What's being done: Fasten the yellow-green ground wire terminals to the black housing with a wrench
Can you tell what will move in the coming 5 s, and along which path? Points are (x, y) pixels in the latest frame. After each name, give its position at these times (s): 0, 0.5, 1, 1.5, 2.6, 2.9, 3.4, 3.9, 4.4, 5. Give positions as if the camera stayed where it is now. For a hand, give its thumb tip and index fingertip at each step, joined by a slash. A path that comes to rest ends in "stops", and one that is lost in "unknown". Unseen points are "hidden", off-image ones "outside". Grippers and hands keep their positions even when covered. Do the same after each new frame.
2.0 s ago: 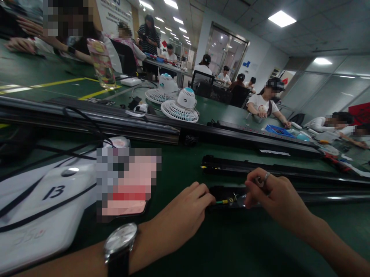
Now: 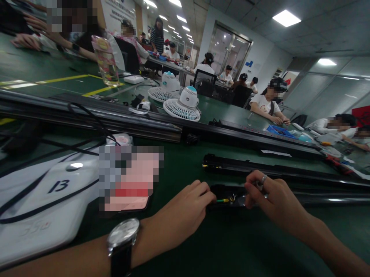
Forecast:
right hand: (245, 186)/(246, 192) (250, 186)/(245, 188) (253, 186)/(249, 192) (250, 185)/(249, 192) (249, 188)/(247, 193) (250, 189)/(246, 194) (250, 191)/(246, 196) (253, 199)/(248, 203) (256, 193)/(250, 197) (256, 192)/(248, 189)

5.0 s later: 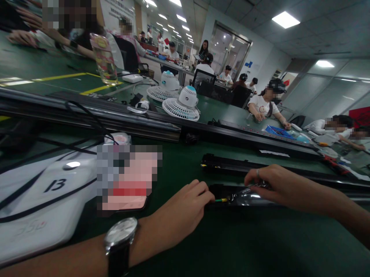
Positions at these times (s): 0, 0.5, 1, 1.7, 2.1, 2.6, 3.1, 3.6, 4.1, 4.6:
small silver wrench: (247, 189) (246, 188) (244, 187) (256, 189) (249, 188) (253, 187) (248, 187) (246, 189) (248, 189) (252, 193)
right hand: (254, 191)/(247, 188) (253, 189)/(246, 189) (252, 186)/(244, 190) (258, 191)/(258, 190) (244, 190)/(249, 190) (247, 184)/(246, 190) (244, 183)/(243, 185) (242, 185)/(240, 189) (244, 188)/(240, 192) (248, 192)/(244, 196)

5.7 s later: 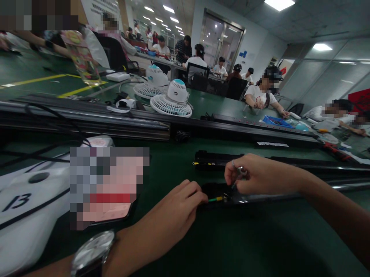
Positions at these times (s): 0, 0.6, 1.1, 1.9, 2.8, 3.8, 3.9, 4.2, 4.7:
small silver wrench: (236, 182) (232, 192) (238, 193) (243, 189) (242, 192) stops
right hand: (239, 188)/(231, 189) (236, 202)/(228, 206) (240, 197)/(243, 204) (239, 183)/(244, 194) (240, 192)/(242, 202) (243, 196)/(236, 200) (243, 195)/(237, 200) (245, 195)/(237, 200) (251, 194)/(238, 203)

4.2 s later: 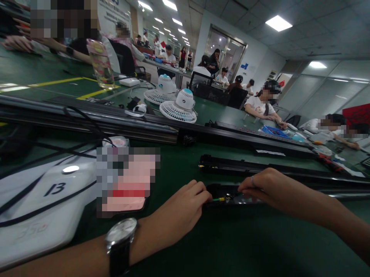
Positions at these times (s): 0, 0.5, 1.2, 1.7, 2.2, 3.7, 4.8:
small silver wrench: (245, 192) (243, 192) (242, 187) (240, 179) (243, 175) (254, 165) (233, 154)
left hand: (200, 207)/(213, 205) (200, 206)/(213, 206) (200, 206)/(213, 206) (199, 206)/(213, 205) (200, 202)/(215, 201) (228, 198)/(234, 204) unknown
right hand: (246, 193)/(240, 198) (251, 194)/(240, 201) (249, 190)/(242, 203) (251, 179)/(241, 179) (252, 176)/(245, 172) (261, 168)/(257, 166) (229, 153)/(230, 157)

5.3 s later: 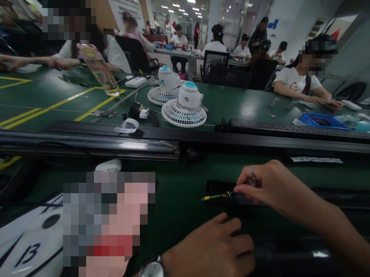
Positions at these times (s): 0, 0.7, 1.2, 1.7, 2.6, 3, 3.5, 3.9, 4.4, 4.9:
left hand: (250, 263)/(248, 262) (248, 261)/(247, 263) (249, 261)/(246, 263) (252, 264)/(246, 263) (253, 262)/(244, 258) (249, 256)/(243, 253) (250, 262)/(243, 250) (252, 261)/(244, 252) (255, 267)/(245, 249) (248, 264)/(245, 253)

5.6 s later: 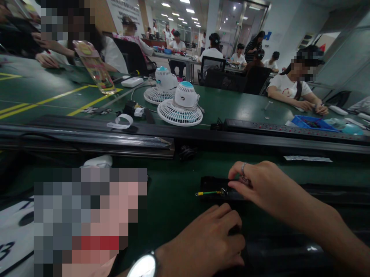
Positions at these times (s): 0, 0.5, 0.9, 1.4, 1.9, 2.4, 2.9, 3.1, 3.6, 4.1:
left hand: (245, 264)/(238, 250) (247, 267)/(238, 252) (248, 270)/(239, 252) (243, 266)/(242, 250) (237, 258)/(253, 250) (244, 268)/(251, 252) (244, 268)/(250, 253) (236, 259)/(251, 252) (244, 269)/(247, 254) (237, 260)/(248, 254)
right hand: (234, 184)/(234, 184) (237, 177)/(237, 183) (233, 177)/(233, 183) (232, 179)/(232, 186) (233, 179)/(232, 187) (233, 180)/(231, 187) (232, 180)/(232, 188) (233, 180)/(232, 188) (237, 184)/(234, 190) (238, 180)/(236, 185)

